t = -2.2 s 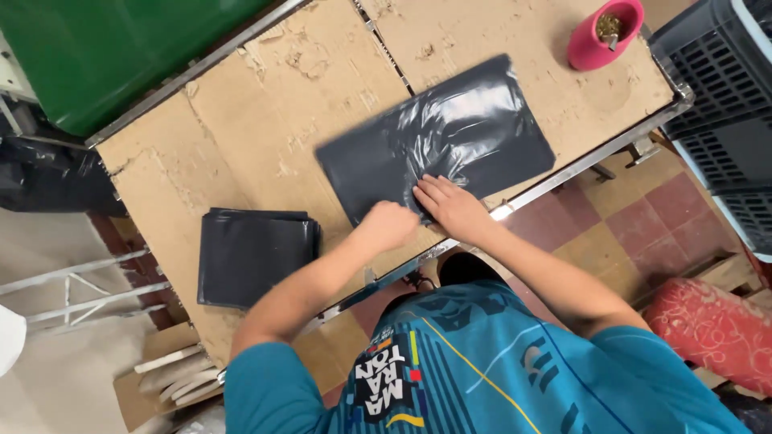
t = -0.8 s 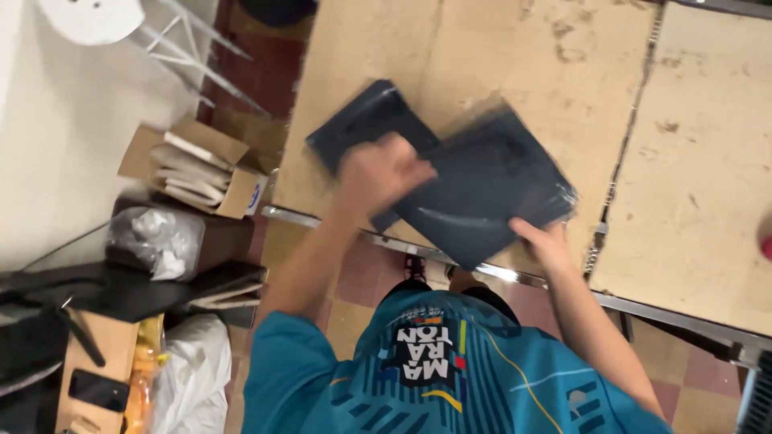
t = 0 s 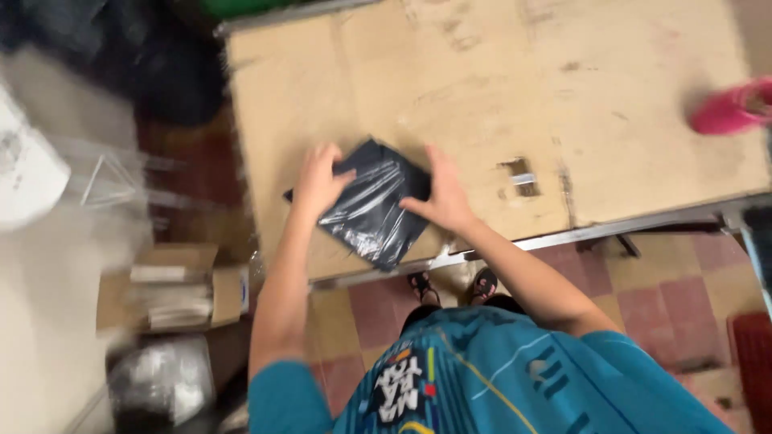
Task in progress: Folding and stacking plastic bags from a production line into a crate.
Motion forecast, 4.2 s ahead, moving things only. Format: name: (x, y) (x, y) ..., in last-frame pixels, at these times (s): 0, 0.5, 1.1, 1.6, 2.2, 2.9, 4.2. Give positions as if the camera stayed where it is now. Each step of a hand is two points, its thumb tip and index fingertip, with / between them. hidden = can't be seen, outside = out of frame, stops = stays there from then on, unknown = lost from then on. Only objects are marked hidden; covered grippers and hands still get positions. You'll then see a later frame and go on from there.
black plastic bag: (372, 203) (739, 271) outside outside outside outside hidden
left hand: (355, 175)/(339, 161) (739, 235)/(747, 171) outside outside outside outside (411, 156)/(412, 168)
right hand: (400, 201)/(429, 143) (693, 315)/(691, 304) outside outside outside outside (578, 136)/(590, 141)

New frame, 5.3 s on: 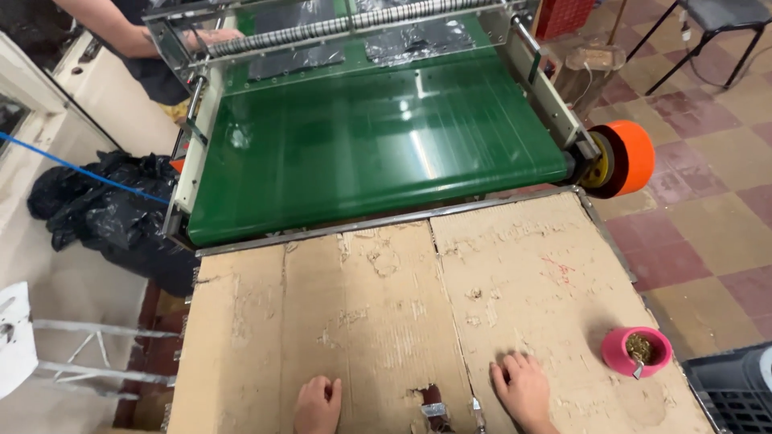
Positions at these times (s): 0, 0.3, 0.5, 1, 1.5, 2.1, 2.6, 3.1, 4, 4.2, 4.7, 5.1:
black plastic bag: hidden hidden hidden (284, 82) (284, 82) (246, 231) outside (237, 369) (248, 347) (255, 341) (266, 346) (261, 398)
black plastic bag: hidden hidden hidden (358, 80) (358, 80) (420, 206) (442, 345) (488, 313) stops
left hand: (336, 383)/(329, 398) (334, 369)/(327, 389) (323, 324)/(326, 330) (303, 246)/(310, 254) (283, 232)/(296, 236) (247, 323)/(257, 336) outside (157, 361)/(143, 335) outside (293, 363)/(277, 342) (248, 324)/(271, 309) (194, 363)/(227, 353)
right hand: (492, 365)/(507, 377) (491, 349)/(503, 368) (487, 296)/(489, 305) (479, 214)/(474, 223) (473, 192)/(466, 208) (463, 300)/(461, 303) outside (356, 336)/(368, 326) (374, 378)/(387, 366) (341, 277)/(344, 253) (328, 276)/(328, 272) (367, 415)/(353, 413)

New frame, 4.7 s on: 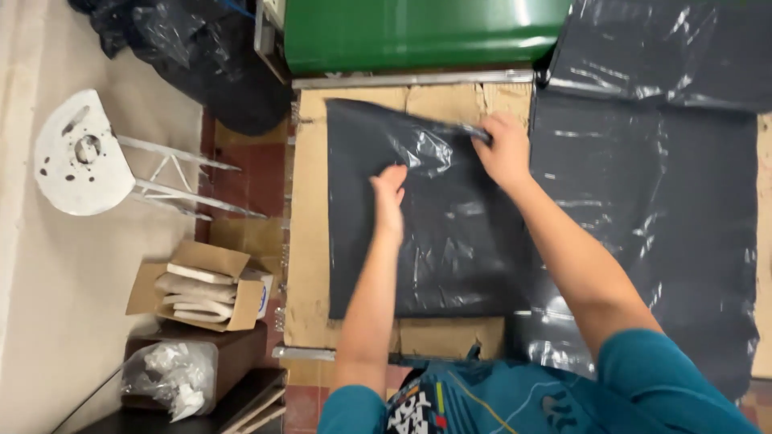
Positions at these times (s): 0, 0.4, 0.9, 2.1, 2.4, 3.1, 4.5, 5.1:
black plastic bag: (425, 215) (422, 260) (422, 257) (386, 269) (378, 270) stops
black plastic bag: (651, 193) (651, 193) (651, 193) (597, 240) (607, 253) (645, 302) (585, 225) (573, 284)
left hand: (380, 182)/(401, 169) (315, 211)/(342, 204) (361, 322)/(357, 315) (403, 288)/(390, 259) (510, 368)/(545, 330) (550, 407)/(557, 408) (649, 250)/(655, 222) (485, 202)/(518, 212)
right hand: (478, 141)/(480, 137) (506, 295)/(495, 292) (449, 331)/(440, 295) (715, 342)/(770, 342) (733, 342)/(761, 328) outside (694, 197)/(720, 193) (727, 321)/(739, 319)

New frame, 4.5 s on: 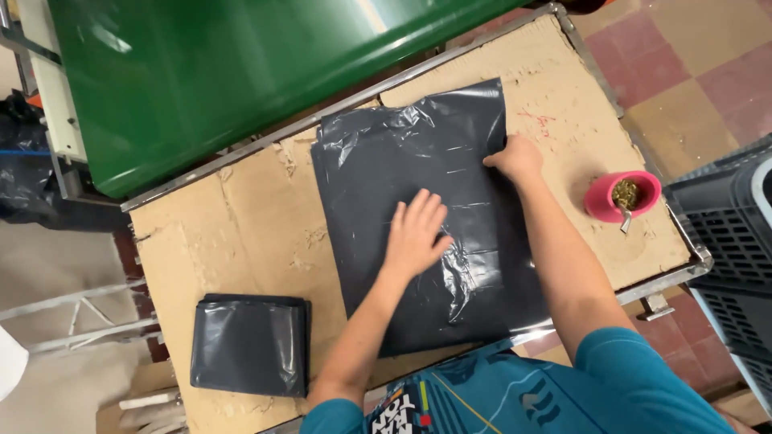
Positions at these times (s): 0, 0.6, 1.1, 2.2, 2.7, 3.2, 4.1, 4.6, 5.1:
black plastic bag: (428, 217) (434, 285) (427, 302) (465, 327) (507, 292) (503, 309) (214, 372) (213, 367) (270, 392)
left hand: (447, 233)/(440, 207) (319, 242)/(358, 234) (357, 358)/(351, 313) (464, 388)/(445, 380) (450, 270)/(436, 269) (455, 293)/(442, 291) (191, 348)/(176, 352) (225, 342)/(188, 332) (242, 341)/(230, 330)
right hand: (482, 164)/(504, 149) (524, 269)/(532, 262) (532, 325)/(518, 293) (453, 385)/(448, 360) (536, 326)/(524, 328) (534, 329)/(533, 325) (280, 357)/(286, 333) (254, 418)/(236, 376) (292, 386)/(295, 333)

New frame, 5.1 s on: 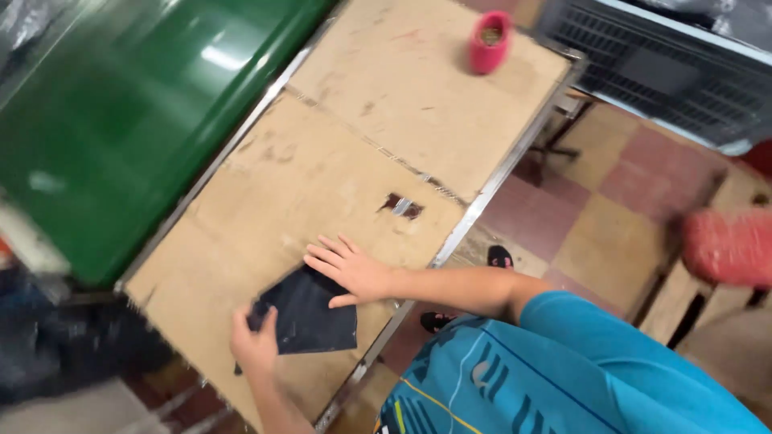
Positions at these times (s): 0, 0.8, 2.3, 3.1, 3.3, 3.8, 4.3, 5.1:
black plastic bag: (308, 311) outside outside hidden hidden hidden hidden hidden
left hand: (270, 312)/(255, 308) (532, 192)/(525, 174) (502, 209)/(490, 195) (328, 317)/(321, 310) (294, 321)/(289, 320) (294, 320)/(293, 323) stops
right hand: (327, 307)/(306, 261) outside (564, 81)/(556, 71) (401, 190)/(401, 150) stops

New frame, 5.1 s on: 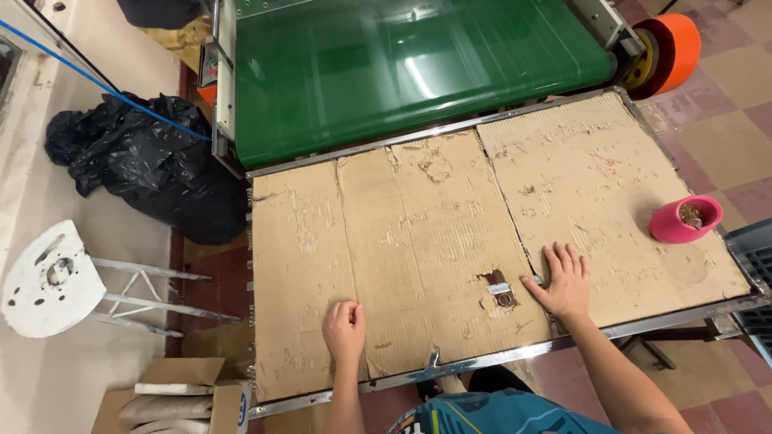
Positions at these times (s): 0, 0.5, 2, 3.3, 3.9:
black plastic bag: hidden hidden (330, 88) (352, 221) (357, 241)
black plastic bag: hidden hidden (495, 55) (496, 208) (496, 208)
left hand: (356, 307)/(358, 313) (358, 302)/(361, 307) (329, 165)/(330, 182) (306, 211)/(293, 205) (293, 334)/(288, 343)
right hand: (524, 279)/(546, 248) (522, 265)/(541, 244) (506, 115)/(508, 129) (423, 224)/(426, 223) (449, 292)/(453, 288)

